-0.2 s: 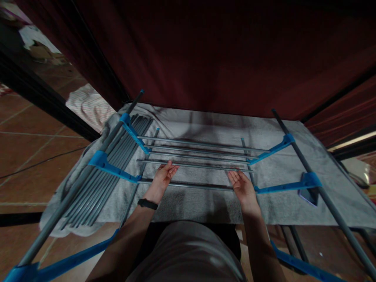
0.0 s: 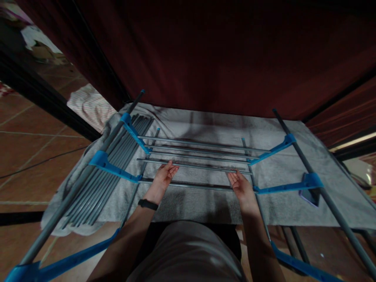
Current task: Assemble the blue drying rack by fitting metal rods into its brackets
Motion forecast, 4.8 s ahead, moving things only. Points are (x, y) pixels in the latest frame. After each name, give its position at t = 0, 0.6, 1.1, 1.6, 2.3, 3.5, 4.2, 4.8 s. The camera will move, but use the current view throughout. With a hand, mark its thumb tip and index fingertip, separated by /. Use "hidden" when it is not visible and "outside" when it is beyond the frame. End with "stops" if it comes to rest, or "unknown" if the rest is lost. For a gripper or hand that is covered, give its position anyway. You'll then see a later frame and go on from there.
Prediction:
gray metal rod: (194, 166) (204, 168) (202, 168) (201, 168) (195, 166) (196, 163) (188, 158) (172, 146)
left hand: (172, 162)/(171, 163) (158, 161)/(160, 161) (156, 162)/(156, 162) (173, 163)/(170, 166) (193, 166)/(190, 166) (208, 166)/(206, 166) (208, 164)/(207, 160) (204, 158)/(197, 144)
right hand: (236, 171)/(238, 172) (246, 174)/(248, 174) (244, 173)/(246, 172) (241, 172)/(244, 172) (235, 172)/(236, 170) (243, 174)/(246, 172) (237, 172)/(239, 170) (219, 172)/(220, 171)

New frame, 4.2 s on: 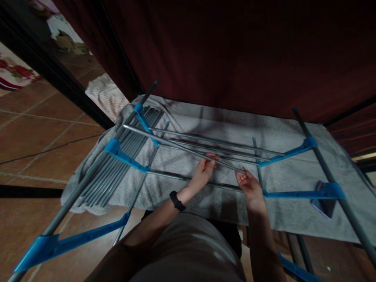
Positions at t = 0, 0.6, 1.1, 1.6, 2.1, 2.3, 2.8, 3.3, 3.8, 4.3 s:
gray metal rod: (195, 153) (182, 139) (227, 120) (233, 157) (208, 163) stops
left hand: (217, 161)/(215, 156) (213, 154)/(207, 140) (207, 151)/(208, 134) (200, 157)/(208, 150) (192, 166)/(200, 161) (191, 166)/(199, 162) (187, 165)/(193, 164) (184, 164)/(190, 164) (184, 165)/(191, 164) (179, 162)/(181, 161)
right hand: (244, 172)/(246, 170) (226, 171)/(226, 169) (229, 171)/(231, 169) (230, 172)/(231, 169) (237, 174)/(239, 171) (245, 175)/(246, 171) (249, 174)/(251, 172) (249, 173)/(251, 170) stops

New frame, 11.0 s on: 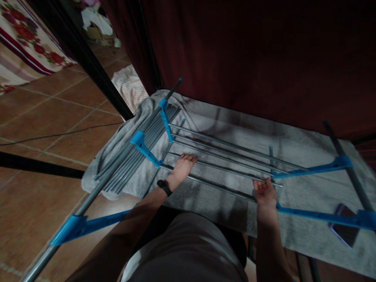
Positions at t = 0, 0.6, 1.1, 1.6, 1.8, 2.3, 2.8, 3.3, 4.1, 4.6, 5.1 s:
gray metal rod: (222, 168) (222, 168) (221, 168) (221, 168) (221, 168) (221, 168) (220, 169) (221, 167) (215, 164) (218, 167) (227, 171)

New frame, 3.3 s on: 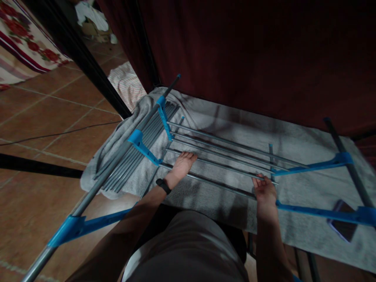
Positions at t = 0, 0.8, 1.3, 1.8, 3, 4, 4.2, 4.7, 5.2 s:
gray metal rod: (220, 165) (215, 162) (218, 165) (227, 169) (227, 169) (216, 163) (216, 163) (225, 162) (212, 157)
left hand: (193, 161)/(195, 160) (192, 159)/(194, 158) (191, 159)/(194, 158) (190, 159)/(193, 159) (193, 161)/(194, 161) (192, 159)/(196, 158) (196, 159)/(198, 157) (203, 165)/(212, 160) (223, 170)/(225, 161)

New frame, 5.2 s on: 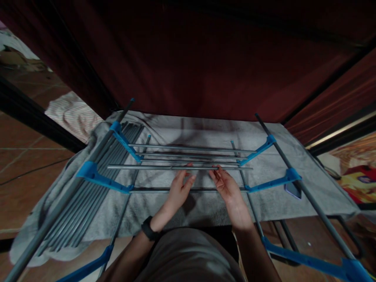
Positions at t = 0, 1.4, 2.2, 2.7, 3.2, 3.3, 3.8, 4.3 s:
gray metal rod: (182, 168) (188, 171) (202, 172) (200, 173) (201, 172) (201, 172) (199, 172) (195, 171)
left hand: (193, 176)/(194, 168) (186, 174)/(194, 169) (163, 176)/(167, 176) (171, 176)/(174, 175) (172, 176)/(177, 174) (172, 176)/(177, 174) (170, 177)/(179, 171) (171, 175)/(180, 172)
right hand: (218, 169)/(221, 168) (225, 170)/(227, 172) (231, 169)/(235, 172) (230, 174)/(232, 172) unknown

